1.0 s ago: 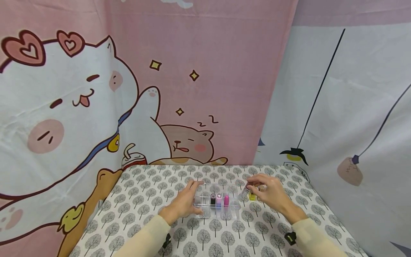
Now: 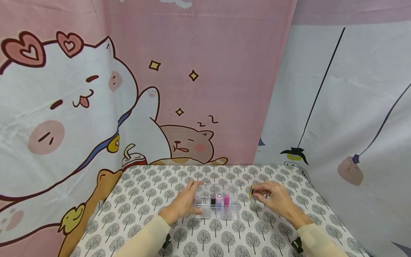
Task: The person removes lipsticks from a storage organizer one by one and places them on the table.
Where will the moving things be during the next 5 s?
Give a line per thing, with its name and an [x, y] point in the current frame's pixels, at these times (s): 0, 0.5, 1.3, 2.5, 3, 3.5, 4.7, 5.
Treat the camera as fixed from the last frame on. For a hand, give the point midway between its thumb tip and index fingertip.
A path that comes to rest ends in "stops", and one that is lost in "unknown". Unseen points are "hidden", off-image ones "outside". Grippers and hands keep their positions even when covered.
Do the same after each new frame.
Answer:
right hand: [259, 194] [261, 197] [260, 199] [260, 200] [260, 198] [259, 194] [246, 194] [241, 193]

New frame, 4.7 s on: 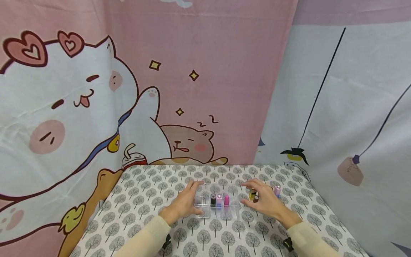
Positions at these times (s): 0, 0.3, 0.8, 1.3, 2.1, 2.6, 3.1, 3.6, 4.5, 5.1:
hot pink lipstick: [227, 201] [227, 201] [227, 201] [227, 201] [227, 201] [227, 201] [227, 200] [228, 198] [228, 193] [235, 191]
right hand: [246, 194] [241, 193] [235, 196] [233, 198] [230, 202] [230, 204] [231, 203] [231, 200] [233, 193] [241, 191]

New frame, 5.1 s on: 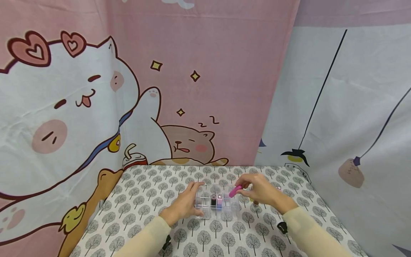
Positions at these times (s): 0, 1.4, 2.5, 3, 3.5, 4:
hot pink lipstick: [235, 191] [255, 189] [266, 193] [266, 198] [264, 201] [264, 203]
right hand: [242, 191] [260, 189] [272, 191] [272, 196] [271, 200] [269, 202]

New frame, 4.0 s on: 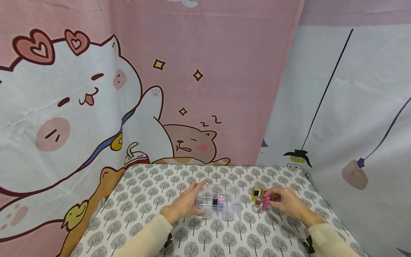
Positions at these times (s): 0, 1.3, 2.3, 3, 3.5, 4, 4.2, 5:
right hand: [271, 203] [272, 198] [261, 190] [246, 190] [235, 192] [227, 196] [225, 197] [224, 200]

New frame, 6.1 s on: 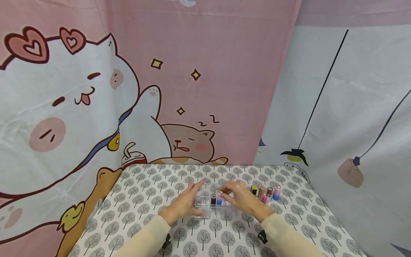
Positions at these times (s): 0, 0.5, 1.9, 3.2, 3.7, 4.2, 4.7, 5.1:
pink-to-blue gradient lipstick: [220, 199] [222, 195] [241, 188] [269, 186] [274, 192] [273, 199] stops
right hand: [224, 195] [227, 191] [247, 184] [276, 182] [280, 188] [279, 196] stops

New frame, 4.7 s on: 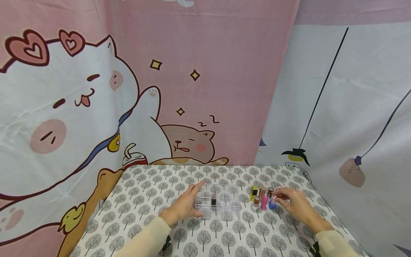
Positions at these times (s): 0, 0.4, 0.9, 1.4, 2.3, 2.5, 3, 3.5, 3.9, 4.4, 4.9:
right hand: [278, 199] [279, 198] [277, 194] [266, 190] [244, 192] [238, 193] [228, 192] [218, 195] [216, 197] [217, 198] [218, 194]

